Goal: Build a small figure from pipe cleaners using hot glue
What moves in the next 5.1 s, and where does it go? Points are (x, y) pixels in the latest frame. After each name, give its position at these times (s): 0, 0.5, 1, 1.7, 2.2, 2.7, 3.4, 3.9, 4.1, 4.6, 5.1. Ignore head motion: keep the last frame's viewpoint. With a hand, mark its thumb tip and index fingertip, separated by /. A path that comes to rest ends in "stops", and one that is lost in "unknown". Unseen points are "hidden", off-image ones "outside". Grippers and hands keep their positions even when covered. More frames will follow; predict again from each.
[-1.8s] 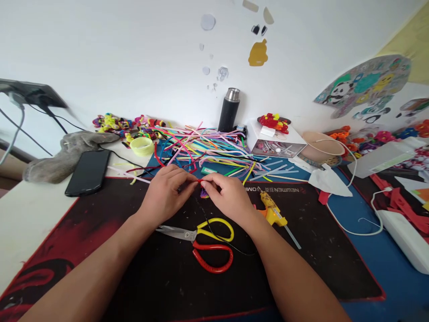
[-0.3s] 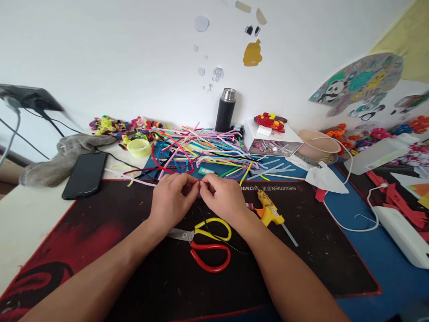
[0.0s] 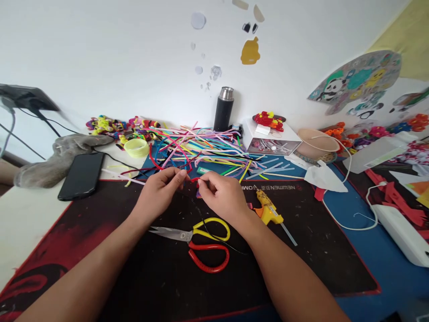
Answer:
left hand: (188, 172)/(186, 185) (191, 179)/(190, 190) (194, 175)/(189, 186) (198, 176)/(191, 190) (193, 174)/(189, 187) (195, 176)/(191, 188) (195, 176)/(191, 189) (188, 171)/(187, 181) (191, 171)/(187, 181) (197, 180)/(190, 186) (198, 182)/(190, 188)

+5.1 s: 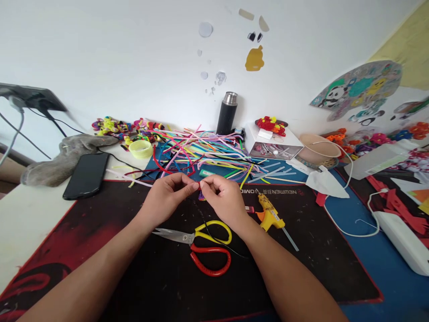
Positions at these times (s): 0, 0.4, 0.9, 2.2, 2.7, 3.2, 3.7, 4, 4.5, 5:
left hand: (202, 184)/(194, 190) (203, 184)/(198, 188) (199, 180)/(192, 188) (200, 184)/(192, 191) (204, 185)/(197, 190) (198, 178)/(197, 179) (195, 177)/(195, 179) (196, 177)/(195, 178) (196, 178)/(193, 186) (199, 185)/(193, 193)
right hand: (201, 184)/(200, 191) (203, 181)/(202, 189) (203, 179)/(200, 184) (200, 182)/(198, 184) (202, 185)/(201, 189) (211, 179)/(209, 182) (208, 181)/(205, 184) (208, 181)/(206, 184) (202, 183)/(201, 187) (202, 184)/(201, 187)

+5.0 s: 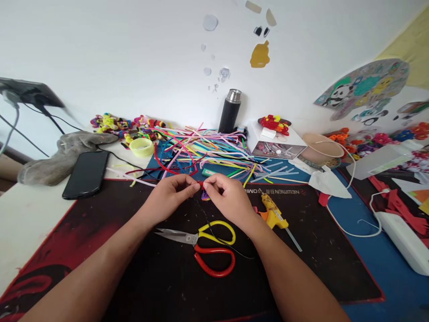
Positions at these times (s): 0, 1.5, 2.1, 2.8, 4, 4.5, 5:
long red pipe cleaner: (160, 162) (160, 162) (160, 162) (159, 161) (114, 167) (165, 204) (166, 213)
left hand: (203, 185)/(197, 193) (202, 184)/(194, 194) (188, 173)/(185, 180) (188, 176)/(190, 175) (94, 138)/(92, 141) (191, 182)/(188, 186) (197, 187)/(195, 191)

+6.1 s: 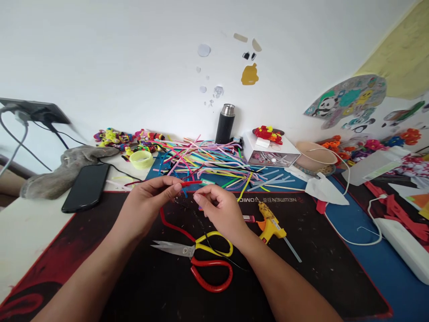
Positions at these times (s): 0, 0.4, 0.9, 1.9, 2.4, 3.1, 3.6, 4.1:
short red pipe cleaner piece: (201, 192) (201, 189) (202, 195) (203, 213) (195, 200) hidden hidden hidden
long red pipe cleaner: (162, 216) (165, 220) (170, 225) (191, 245) (199, 243) (193, 251) (196, 251) (216, 246)
left hand: (185, 186)/(183, 187) (190, 190)/(187, 190) (199, 196)/(197, 197) (188, 223)/(200, 213) (194, 203)/(195, 205) (197, 201)/(200, 195) (196, 201)/(199, 198) (193, 196)/(187, 201)
right hand: (194, 195)/(194, 198) (199, 189)/(200, 194) (202, 186)/(201, 193) (222, 174)/(223, 189) (209, 185)/(209, 197) (194, 199)/(199, 212) (194, 199)/(197, 212) (197, 194)/(189, 214)

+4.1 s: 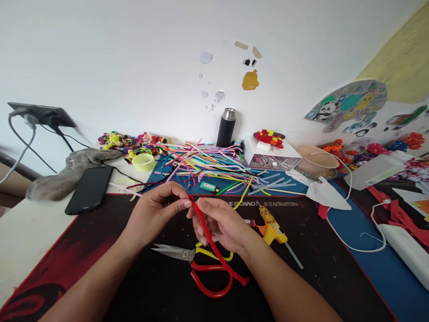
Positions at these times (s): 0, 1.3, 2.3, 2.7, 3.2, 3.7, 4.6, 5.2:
short red pipe cleaner piece: hidden (183, 186) (176, 182) (185, 186) (195, 199) (195, 198) (189, 196) (188, 195)
long red pipe cleaner: (216, 250) (192, 252) (216, 262) (200, 254) (196, 252) (197, 253) (218, 245) (226, 248)
left hand: (194, 200)/(188, 204) (187, 190)/(187, 184) (181, 184)/(178, 180) (187, 189)/(185, 185) (197, 201)/(196, 197) (195, 201)/(198, 195) (192, 195)/(190, 191) (190, 188)/(189, 187)
right hand: (198, 197)/(190, 217) (187, 208)/(196, 214) (206, 214)/(210, 221) (192, 217)/(198, 222) (187, 221)/(194, 225) (185, 219)/(194, 224) (186, 211)/(191, 216) (185, 213)/(191, 217)

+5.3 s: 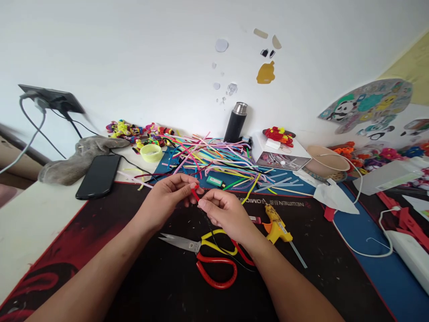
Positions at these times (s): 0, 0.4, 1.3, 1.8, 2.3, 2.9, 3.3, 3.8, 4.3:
short red pipe cleaner piece: (199, 190) (199, 189) (202, 192) (200, 194) (200, 192) (197, 196) (197, 196) (197, 199) (200, 198)
long red pipe cleaner: (235, 243) (235, 239) (234, 239) (233, 241) (227, 236) (239, 250) (238, 250) (237, 253) (234, 250)
left hand: (202, 183)/(199, 185) (204, 187)/(204, 188) (203, 191)/(204, 188) (203, 192)/(201, 191) (203, 189)/(200, 188) (200, 194)/(200, 183) (198, 194)/(200, 182) (201, 196)/(202, 185) (203, 196)/(203, 184)
right hand: (197, 202)/(201, 209) (202, 196)/(207, 204) (201, 197)/(206, 205) (200, 199)/(204, 206) (201, 196)/(203, 201) (198, 203)/(201, 203) (199, 204)/(197, 193) (198, 205)/(191, 194) (204, 201)/(198, 198)

